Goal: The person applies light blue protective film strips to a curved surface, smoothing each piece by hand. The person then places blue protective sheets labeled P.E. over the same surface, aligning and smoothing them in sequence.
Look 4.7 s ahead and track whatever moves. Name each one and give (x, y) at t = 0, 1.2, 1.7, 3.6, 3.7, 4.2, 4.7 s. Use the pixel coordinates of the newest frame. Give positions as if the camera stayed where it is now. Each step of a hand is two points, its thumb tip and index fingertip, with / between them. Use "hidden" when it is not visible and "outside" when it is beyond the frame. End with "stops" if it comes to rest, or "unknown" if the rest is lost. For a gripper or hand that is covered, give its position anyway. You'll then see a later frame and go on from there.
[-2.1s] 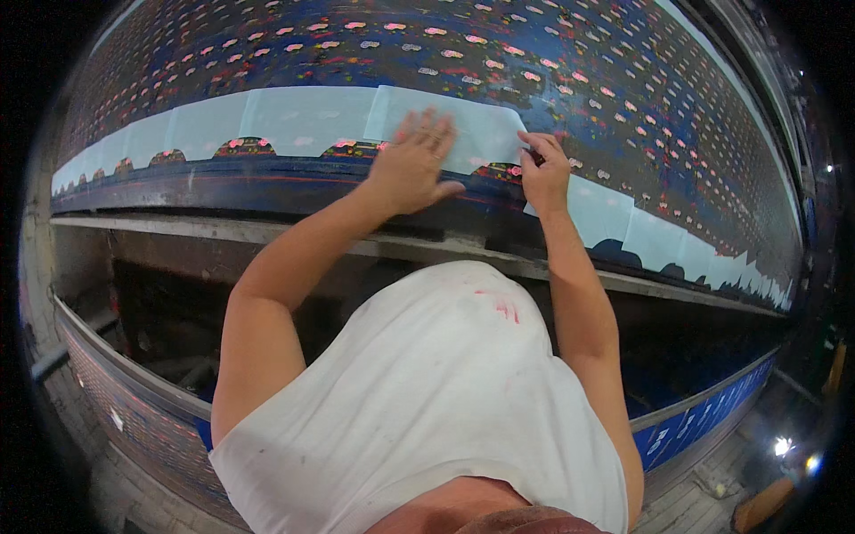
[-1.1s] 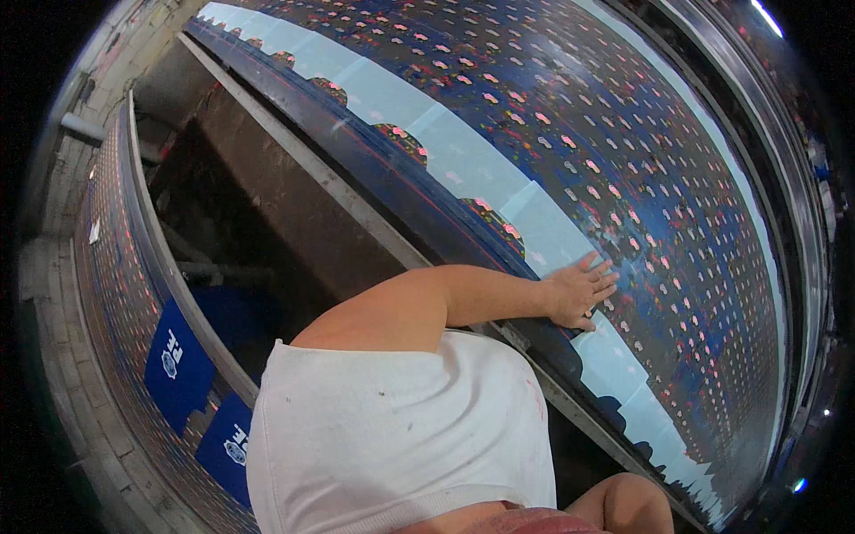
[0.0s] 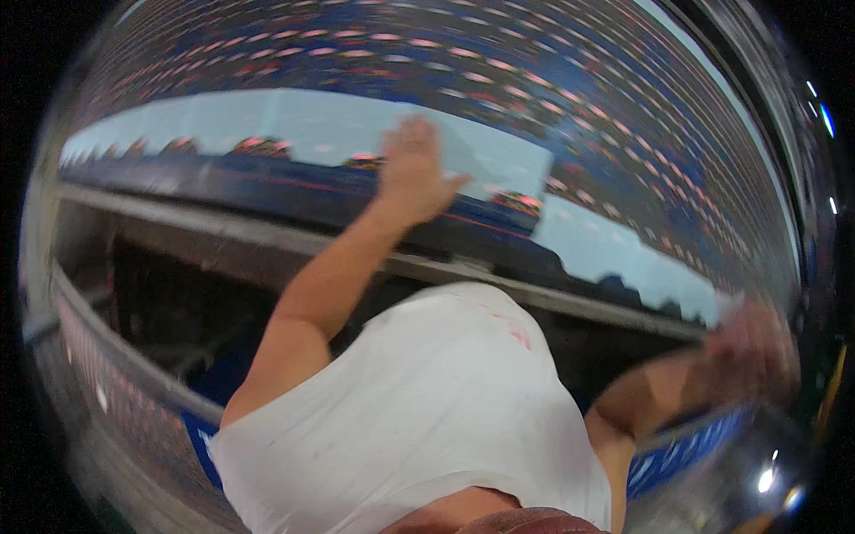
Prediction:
light blue scalloped sheet: (581, 240) (574, 253) (576, 200) (594, 208) stops
light blue scalloped sheet: (655, 274) (655, 274) (655, 274) (650, 286) (641, 279) (639, 304) (641, 245)
left hand: (463, 175)/(431, 122) (521, 199)/(513, 198) (523, 151)/(519, 145) (620, 257)/(622, 214) (629, 261)/(630, 220) (619, 283)/(623, 276) (612, 212)/(607, 208)
right hand: (727, 286)/(726, 279) (613, 254)/(612, 248) (621, 211)/(618, 214) (672, 276)/(676, 271) (668, 270)/(673, 264) (657, 329)/(659, 320) (665, 245)/(663, 245)

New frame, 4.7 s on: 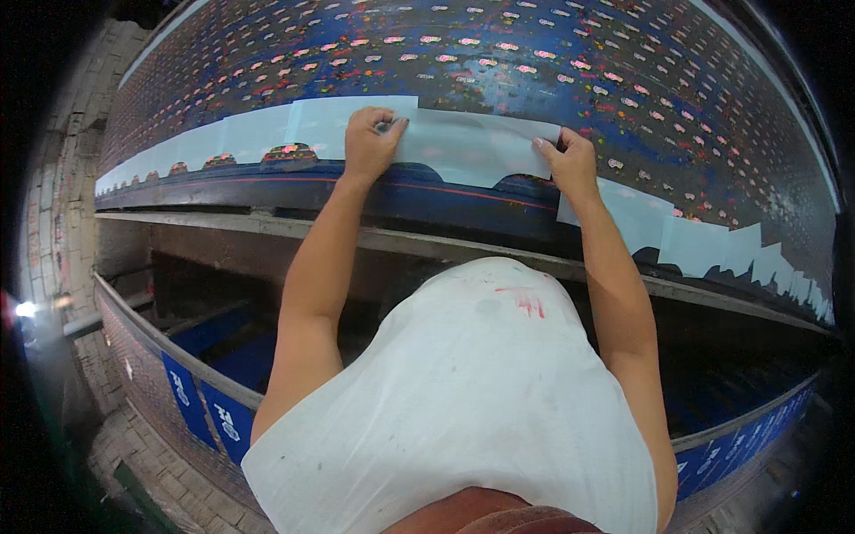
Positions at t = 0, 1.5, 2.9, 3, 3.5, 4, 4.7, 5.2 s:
light blue scalloped sheet: (474, 147) (461, 129) stops
light blue scalloped sheet: (628, 218) (628, 218) (609, 213) (604, 187) (598, 165) (603, 166) (620, 171) (597, 163)
left hand: (402, 122)/(393, 121) (519, 183)/(509, 123) (528, 158)/(522, 158) (529, 137)/(520, 137) (529, 123)/(524, 119) (533, 126)/(529, 121) (605, 207)/(605, 152) (659, 217)/(661, 168)
right hand: (539, 142)/(546, 145) (549, 136)/(549, 133) (647, 211)/(644, 203) (646, 185)/(645, 182) (650, 169)/(650, 168) (651, 171)/(652, 170) (644, 170)/(645, 167) (702, 225)/(708, 215)

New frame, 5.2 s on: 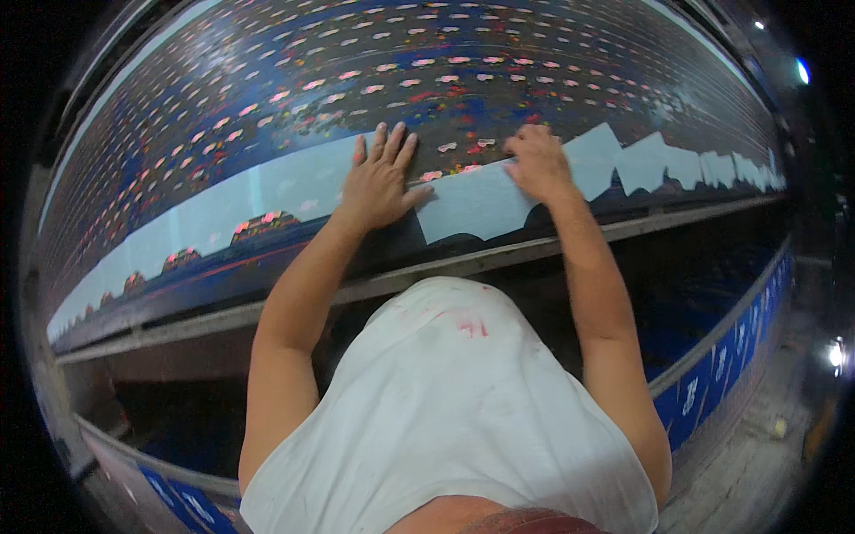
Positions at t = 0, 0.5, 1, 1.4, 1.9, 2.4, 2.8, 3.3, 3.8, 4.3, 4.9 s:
light blue scalloped sheet: (474, 204) (513, 225) (451, 162) (451, 151) (460, 152) (430, 153) stops
light blue scalloped sheet: (592, 160) (592, 160) (592, 160) (592, 160) (592, 160) (592, 160) (582, 170) (608, 223) (563, 166) (567, 153) (559, 144)
left hand: (429, 188)/(410, 135) (461, 214)/(467, 204) (364, 155)/(356, 157) (371, 140)/(366, 138) (417, 154)/(415, 125) (529, 177)/(511, 126) (542, 153)/(523, 110) (532, 217)/(530, 211) (500, 135)/(492, 130) (491, 134)/(484, 129) (487, 122)/(482, 120)
right hand: (506, 166)/(511, 150) (543, 224)/(536, 215) (509, 142)/(510, 142) (511, 131)/(511, 137) (513, 132)/(514, 136) (603, 137)/(610, 136) (596, 150)/(599, 148) (638, 216)/(633, 207) (587, 141)/(584, 139) (595, 138)/(591, 139) (596, 132)/(593, 135)

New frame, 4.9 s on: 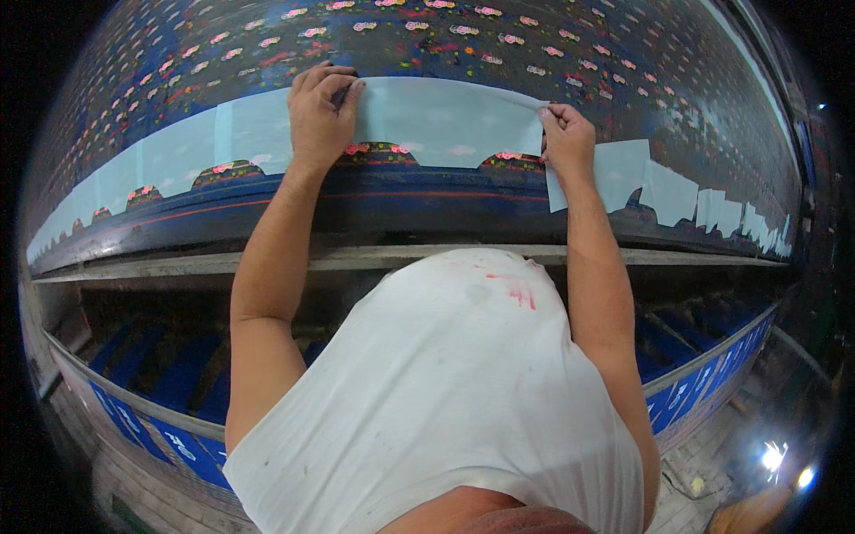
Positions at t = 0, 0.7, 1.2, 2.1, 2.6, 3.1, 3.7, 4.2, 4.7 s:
light blue scalloped sheet: (615, 174) (615, 174) (604, 181) (568, 138) (582, 142) stops
light blue scalloped sheet: (671, 195) (671, 195) (671, 195) (671, 195) (671, 195) (671, 195) (652, 185) (652, 228) (640, 174)
left hand: (358, 84)/(353, 80) (521, 168)/(518, 106) (549, 133)/(535, 83) (488, 93)/(472, 89) (502, 101)/(499, 85) (589, 167)/(597, 129) (632, 168)/(632, 122) (624, 199)/(635, 191) (599, 140)/(586, 135)
right hand: (542, 110)/(539, 112) (560, 112)/(557, 106) (624, 158)/(628, 153) (615, 128)/(610, 129) (623, 132)/(618, 134) (624, 133)/(618, 133) (684, 186)/(689, 180) (676, 258)/(675, 251) (675, 173)/(670, 169)

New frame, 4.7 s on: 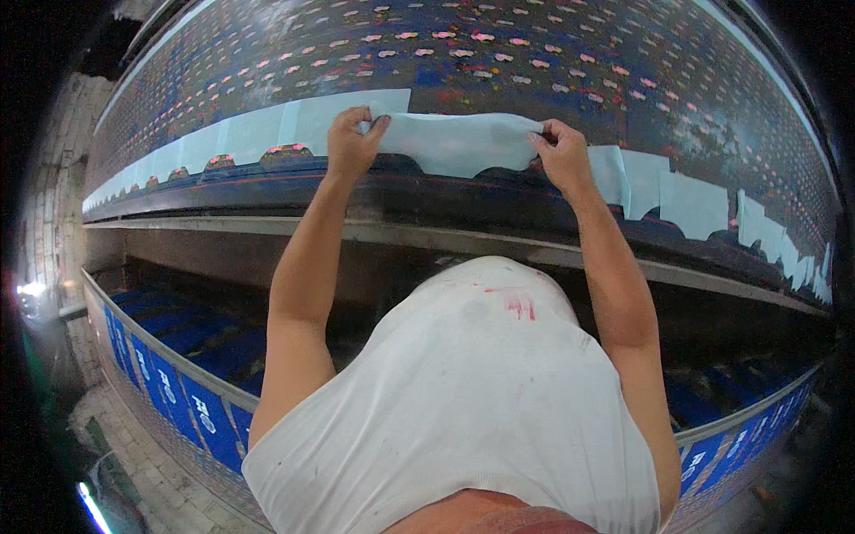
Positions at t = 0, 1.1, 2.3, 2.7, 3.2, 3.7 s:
light blue scalloped sheet: (461, 144) (462, 117) (455, 121) stops
light blue scalloped sheet: (628, 180) (628, 180) (628, 180) (628, 180) (615, 179) (629, 249)
left hand: (382, 118)/(372, 118) (472, 142)/(492, 135) (529, 167)/(535, 115) (529, 171)/(537, 119) (563, 158)/(548, 108) (557, 224)/(568, 211)
right hand: (530, 135)/(530, 134) (543, 120)/(537, 116) (669, 208)/(668, 195) (647, 189)/(646, 175) (651, 172)/(656, 166) (670, 256)/(668, 247)

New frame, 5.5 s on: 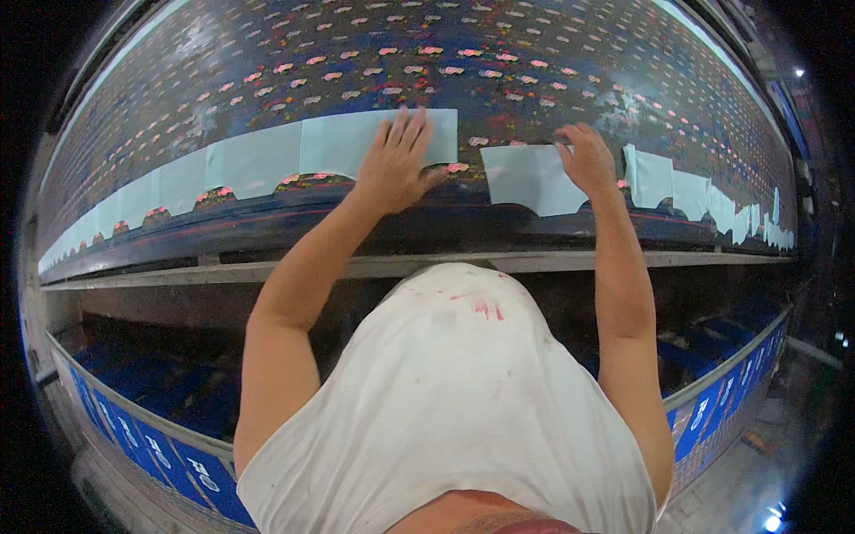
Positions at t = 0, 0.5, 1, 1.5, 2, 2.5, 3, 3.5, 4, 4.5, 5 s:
light blue scalloped sheet: (534, 179) (571, 180) (542, 237) (517, 147) (512, 141) (518, 139) (510, 140) stops
light blue scalloped sheet: (649, 176) (649, 176) (649, 176) (649, 176) (649, 176) (649, 176) (649, 176) (639, 225) (604, 181) (594, 158) (587, 162)
left hand: (442, 159)/(425, 112) (499, 169)/(477, 118) (449, 207)/(450, 196) (431, 116)/(417, 115) (434, 121)/(426, 102) (537, 198)/(535, 139) (578, 170)/(562, 120) (604, 223)/(614, 216) (547, 149)/(534, 157) (536, 132)/(530, 127) (556, 148)/(568, 139)
right hand: (559, 145)/(560, 130) (581, 154)/(585, 148) (584, 236)/(576, 224) (563, 133)/(559, 133) (569, 136)/(568, 139) (568, 138)/(565, 136) (657, 159)/(660, 153) (659, 260)/(656, 254) (636, 174)/(632, 169) (640, 159)/(633, 158) (639, 158)/(635, 160)

